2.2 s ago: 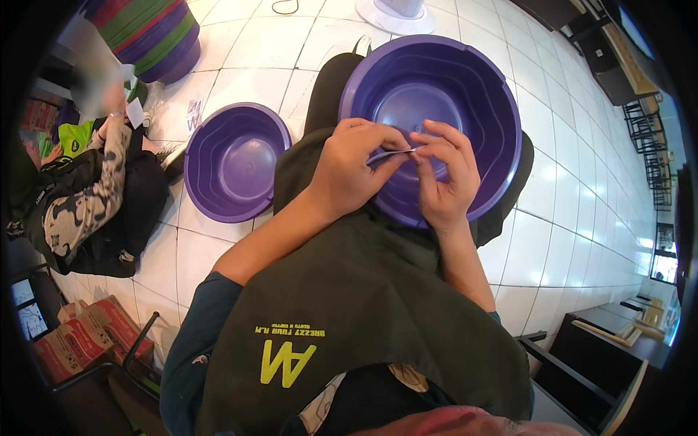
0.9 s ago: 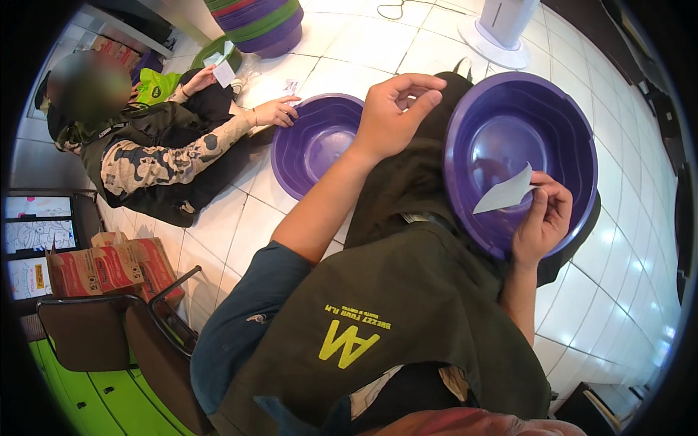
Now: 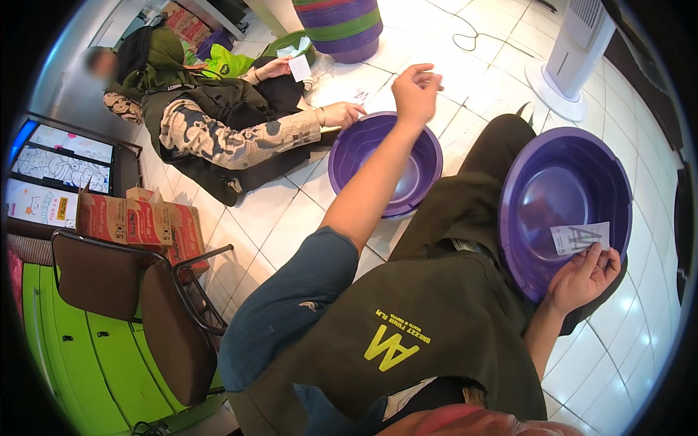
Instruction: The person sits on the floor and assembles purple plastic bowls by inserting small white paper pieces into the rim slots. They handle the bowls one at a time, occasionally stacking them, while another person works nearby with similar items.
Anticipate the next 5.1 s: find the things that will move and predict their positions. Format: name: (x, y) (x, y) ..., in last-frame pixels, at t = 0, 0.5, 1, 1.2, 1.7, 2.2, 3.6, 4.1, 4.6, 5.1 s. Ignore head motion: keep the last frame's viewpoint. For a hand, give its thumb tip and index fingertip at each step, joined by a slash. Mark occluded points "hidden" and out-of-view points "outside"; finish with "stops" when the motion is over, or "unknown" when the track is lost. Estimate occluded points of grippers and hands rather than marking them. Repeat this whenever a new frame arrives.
white printed sticker label: (580, 238) (560, 238) (543, 240) (535, 235) (548, 225) (593, 232) hidden (610, 166) hidden (646, 78)
purple plastic basin: (565, 209) (565, 209) (565, 209) (565, 209) (565, 209) (565, 182) (574, 229) stops
left hand: (440, 77)/(435, 71) (467, 112)/(462, 85) (546, 251)/(555, 224) (544, 224)/(549, 210) (552, 205)/(559, 196) (517, 239)/(541, 236) unknown
right hand: (597, 252)/(608, 248) (580, 242)/(594, 233) (568, 235)/(579, 222) (570, 230)/(576, 220) (570, 221)/(579, 204) (607, 231)/(615, 213) unknown

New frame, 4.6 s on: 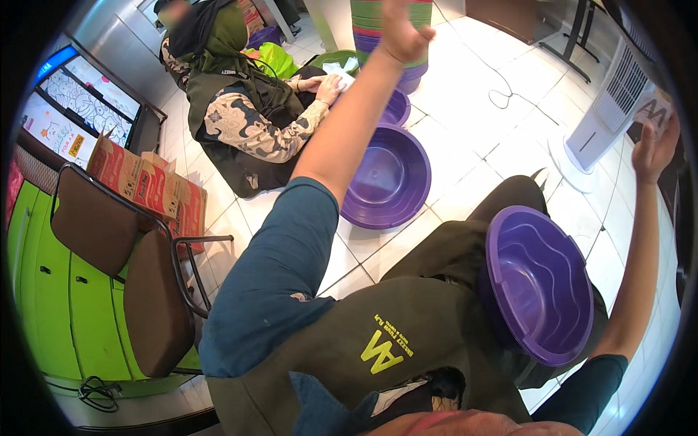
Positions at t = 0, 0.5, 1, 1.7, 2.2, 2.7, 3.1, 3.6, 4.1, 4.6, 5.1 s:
white printed sticker label: (653, 111) (597, 167) (572, 125) (562, 109) (574, 118) (593, 140) (582, 110) (597, 173) (576, 201) (578, 231) (577, 241)
left hand: (435, 38)/outside (428, 88)/outside (565, 128)/(567, 124) (562, 131)/(550, 115) (572, 134)/(563, 102) (594, 154)/(590, 128) (569, 124)/(554, 99) (589, 182)/(578, 164) (561, 211)/(567, 206) (556, 227)/(574, 219) (552, 236)/(575, 226)

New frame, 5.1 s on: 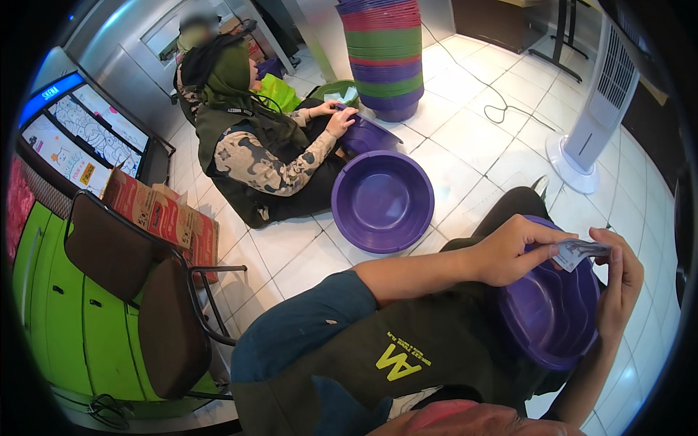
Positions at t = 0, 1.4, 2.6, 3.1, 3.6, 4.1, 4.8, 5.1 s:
white printed sticker label: (579, 253) (623, 273) (594, 290) (590, 290) (610, 349) (627, 341) (602, 312) (592, 301)
purple plastic basin: (550, 300) (550, 300) (589, 265) (590, 258) (553, 270) (567, 248) (572, 273) (579, 272)
left hand: (553, 251)/(576, 238) (543, 307)/(575, 256) (583, 227)/(615, 226) (586, 219)/(607, 211) (522, 204)/(541, 186) (548, 240)/(556, 239) (555, 219)/(568, 206) (580, 221)/(599, 219)
right hand: (620, 246)/(597, 235) (641, 264)/(636, 254) (605, 283)/(644, 281) (603, 283)/(638, 278) (624, 343)/(649, 322) (634, 334)/(653, 318) (612, 304)/(640, 291) (607, 295)/(641, 287)

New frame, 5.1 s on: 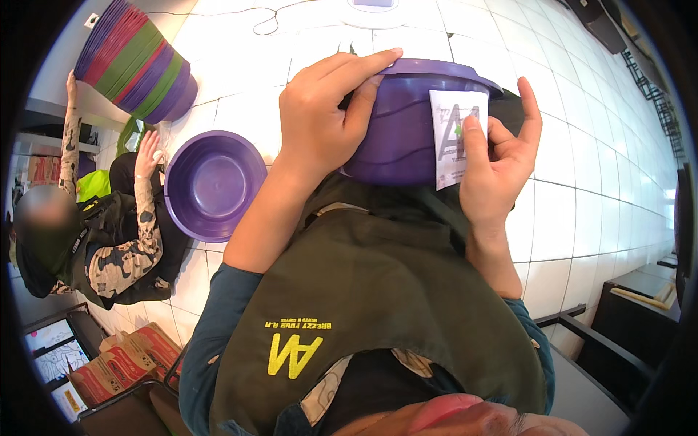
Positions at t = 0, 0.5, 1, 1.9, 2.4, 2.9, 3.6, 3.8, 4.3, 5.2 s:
white printed sticker label: (457, 136) (451, 131) (460, 141) (450, 140) (442, 139) (448, 119) (247, 95) (250, 88) (226, 92) hidden
purple plastic basin: (412, 122) (425, 125) (444, 136) (444, 142) (450, 148) (435, 135) (234, 88) (225, 78) (198, 88) (248, 74)
purple plastic basin: (215, 185) (215, 185) (215, 185) (215, 185) (215, 185) (215, 185) (215, 185) (215, 185) (215, 185) (228, 172)
left hand: (369, 74)/(392, 55) (380, 81)/(405, 59) (432, 111)/(414, 87) (415, 98)/(395, 94) (416, 83)/(411, 85) (425, 89)/(405, 83) (230, 94)/(219, 95) (236, 85)/(232, 79) (210, 98)/(208, 91) (284, 171)/(275, 148)
right hand: (470, 121)/(516, 84) (465, 118)/(520, 82) (474, 129)/(527, 90) (482, 223)/(493, 181) (446, 218)/(426, 135) (436, 230)/(406, 166) (497, 143)/(504, 119) (490, 132)/(499, 113) stops

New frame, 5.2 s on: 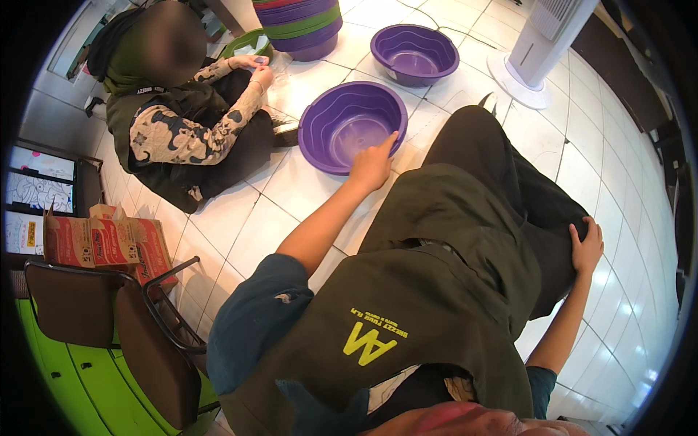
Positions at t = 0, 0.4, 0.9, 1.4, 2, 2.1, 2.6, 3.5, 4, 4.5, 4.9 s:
purple plastic basin: (352, 126) (353, 144) (381, 151) (375, 151) (356, 166) (364, 168) (374, 158) (357, 160) (363, 151) (362, 151) (367, 146)
left hand: (391, 161)/(395, 135) (357, 174)/(357, 151) (361, 174)/(363, 153) (375, 205)/(375, 174) (344, 209)/(348, 185) (347, 209)/(353, 186) (366, 204)/(372, 183) (378, 204)/(378, 184) (384, 190)/(382, 176) (376, 183)/(368, 166) (384, 190)/(377, 166)
right hand: (573, 227)/(586, 218) (573, 227)/(587, 219) (574, 227)/(587, 219) (433, 188)/(428, 181) (355, 201)/(353, 202) (360, 201)/(357, 202) (382, 195)/(377, 195) (393, 194)/(390, 194) (402, 186)/(398, 187) (398, 179)/(391, 183) (401, 175)/(391, 179)

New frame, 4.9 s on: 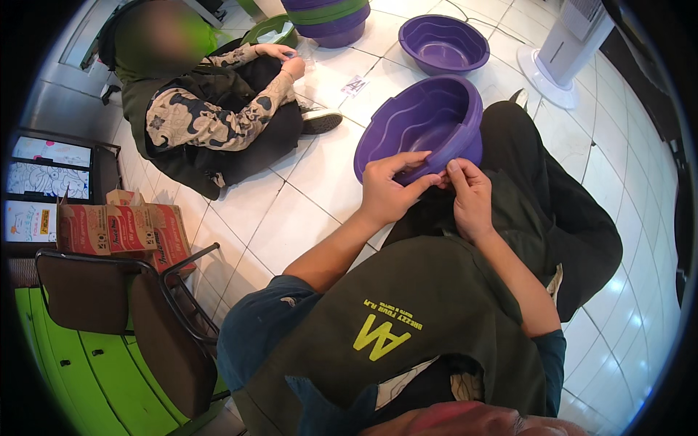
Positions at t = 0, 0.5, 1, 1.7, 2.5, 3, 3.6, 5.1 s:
purple plastic basin: (419, 131) (417, 128) (379, 54) (372, 83) (382, 83) stops
purple plastic basin: (469, 144) (466, 138) (435, 151) (510, 168) (484, 134) (290, 85) (378, 171) (389, 164)
purple plastic basin: (469, 154) (472, 152) (451, 211) (514, 241) (490, 196) (531, 106) (479, 35) (474, 54)
left hand: (433, 179)/(425, 154) (419, 161)/(414, 143) (345, 82)/(338, 72) (385, 123)/(388, 108) (469, 181)/(473, 167) (226, 95)/(238, 107) (364, 135)/(346, 141) (382, 141)/(366, 143)
right hand: (450, 164)/(440, 168) (453, 161)/(442, 164) (508, 178)/(496, 181) (585, 232)/(573, 232) (538, 184)/(527, 186) (593, 139)/(585, 136) (510, 36)/(504, 40) (517, 65)/(511, 64)

